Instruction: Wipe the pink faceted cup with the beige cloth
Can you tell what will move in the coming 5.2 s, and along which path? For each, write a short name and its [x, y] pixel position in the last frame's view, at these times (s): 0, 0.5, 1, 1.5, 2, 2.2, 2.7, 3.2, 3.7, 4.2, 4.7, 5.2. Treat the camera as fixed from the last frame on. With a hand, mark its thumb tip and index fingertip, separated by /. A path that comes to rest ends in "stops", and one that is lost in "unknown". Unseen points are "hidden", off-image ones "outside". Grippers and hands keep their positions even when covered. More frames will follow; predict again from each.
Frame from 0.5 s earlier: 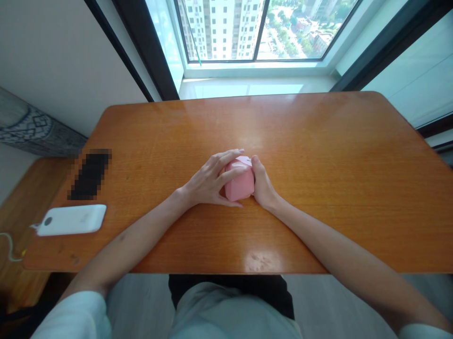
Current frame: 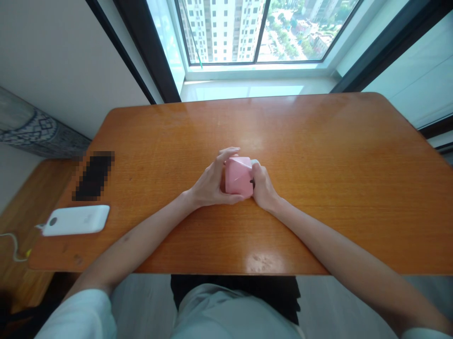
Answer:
left hand: [242, 207]/[237, 154] [244, 203]/[239, 157] [241, 204]/[245, 169] [241, 204]/[240, 156] [244, 198]/[250, 169] [244, 207]/[246, 166] [242, 216]/[242, 159] [247, 210]/[244, 163] [244, 204]/[240, 154] [248, 204]/[250, 164] [246, 208]/[240, 163] [245, 206]/[240, 156]
right hand: [253, 160]/[244, 180] [251, 170]/[239, 181] [264, 157]/[238, 179] [252, 160]/[243, 181] [266, 151]/[237, 171] [258, 160]/[239, 180] [253, 158]/[240, 179] [246, 171]/[235, 179] [246, 166]/[244, 184] [267, 145]/[238, 171] [247, 171]/[239, 183] [244, 165]/[241, 182]

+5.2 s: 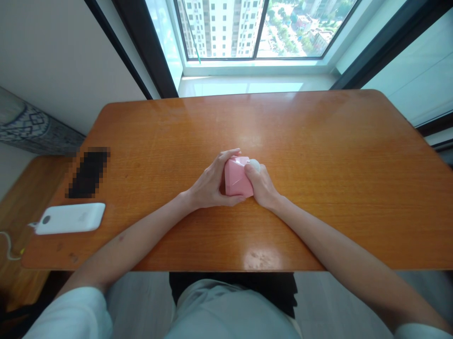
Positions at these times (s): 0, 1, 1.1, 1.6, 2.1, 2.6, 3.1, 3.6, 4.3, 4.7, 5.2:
left hand: [244, 203]/[239, 153] [242, 206]/[244, 162] [243, 206]/[245, 163] [244, 208]/[246, 164] [245, 209]/[247, 162] [246, 209]/[243, 159] [245, 198]/[238, 159] [248, 185]/[239, 159] unknown
right hand: [243, 162]/[240, 179] [248, 156]/[239, 176] [249, 156]/[240, 177] [250, 157]/[239, 175] [252, 157]/[234, 173] [255, 158]/[239, 177] [250, 161]/[242, 181] [250, 161]/[243, 183] [243, 166]/[242, 183] [245, 162]/[245, 181] [245, 161]/[246, 182]

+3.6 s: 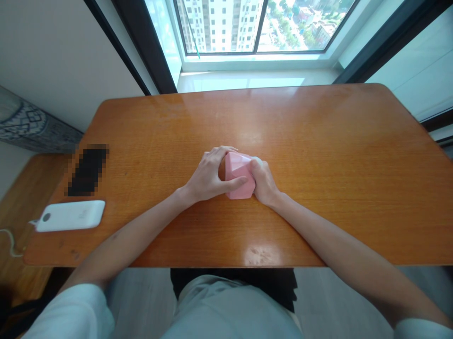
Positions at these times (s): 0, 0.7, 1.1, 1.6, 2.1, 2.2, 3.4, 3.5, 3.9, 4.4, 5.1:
right hand: [250, 157]/[243, 179] [243, 163]/[242, 180] [245, 158]/[245, 178] [245, 158]/[246, 179] [240, 161]/[233, 172] [237, 165]/[229, 169] [254, 158]/[235, 171] [253, 159]/[237, 174] [250, 163]/[239, 179] [250, 163]/[242, 180] [243, 163]/[243, 181]

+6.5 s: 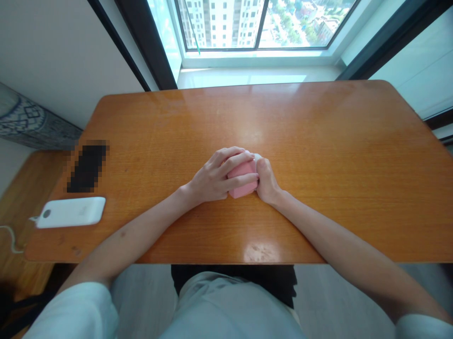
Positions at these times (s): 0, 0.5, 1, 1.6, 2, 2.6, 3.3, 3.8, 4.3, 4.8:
left hand: [244, 184]/[255, 179] [243, 181]/[250, 162] [238, 171]/[244, 160] [242, 176]/[243, 147] [226, 179]/[252, 172] [240, 192]/[252, 167] [240, 193]/[251, 164] [242, 200]/[251, 158] [247, 195]/[241, 153] [235, 176]/[239, 146]
right hand: [258, 157]/[237, 169] [257, 162]/[243, 176] [251, 165]/[247, 180] [246, 153]/[247, 173] [247, 152]/[241, 172] [249, 150]/[242, 170] [254, 153]/[243, 172] [256, 153]/[236, 166] [251, 157]/[242, 174] [244, 158]/[244, 175]

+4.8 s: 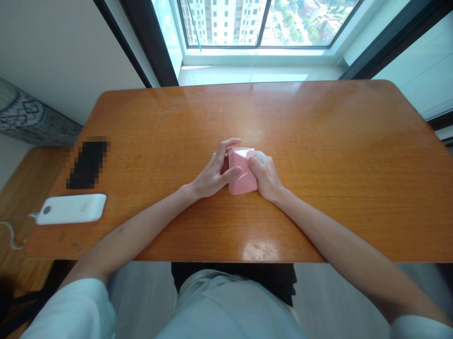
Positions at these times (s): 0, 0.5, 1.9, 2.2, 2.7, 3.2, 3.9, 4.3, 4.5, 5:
left hand: [238, 174]/[241, 144] [242, 196]/[249, 159] [245, 199]/[244, 149] [242, 201]/[242, 142] [244, 202]/[248, 153] [242, 201]/[241, 141] [245, 194]/[243, 146] [240, 201]/[247, 154] [244, 202]/[247, 153] [244, 194]/[241, 148]
right hand: [246, 156]/[246, 173] [254, 150]/[243, 170] [244, 164]/[246, 175] [241, 164]/[248, 176] [247, 159]/[246, 173] [244, 160]/[247, 174] [244, 158]/[245, 174] [245, 156]/[243, 172] [245, 164]/[245, 176] [239, 173]/[245, 180]

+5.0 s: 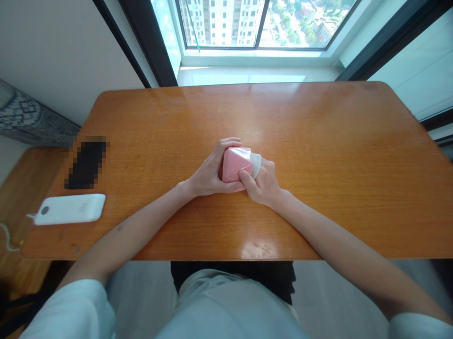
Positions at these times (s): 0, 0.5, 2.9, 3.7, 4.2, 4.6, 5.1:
beige cloth: [256, 165] [256, 162] [256, 159] [253, 160] [255, 154] [253, 156] [257, 153]
left hand: [243, 193]/[240, 148] [243, 185]/[237, 143] [243, 203]/[243, 151] [243, 202]/[242, 152] [243, 204]/[247, 161] [245, 201]/[241, 151] [246, 194]/[251, 160]
right hand: [238, 173]/[244, 179] [238, 165]/[238, 158] [249, 173]/[237, 132] [252, 170]/[235, 134] [258, 157]/[236, 134] [256, 162]/[232, 137] [264, 149]/[237, 135]

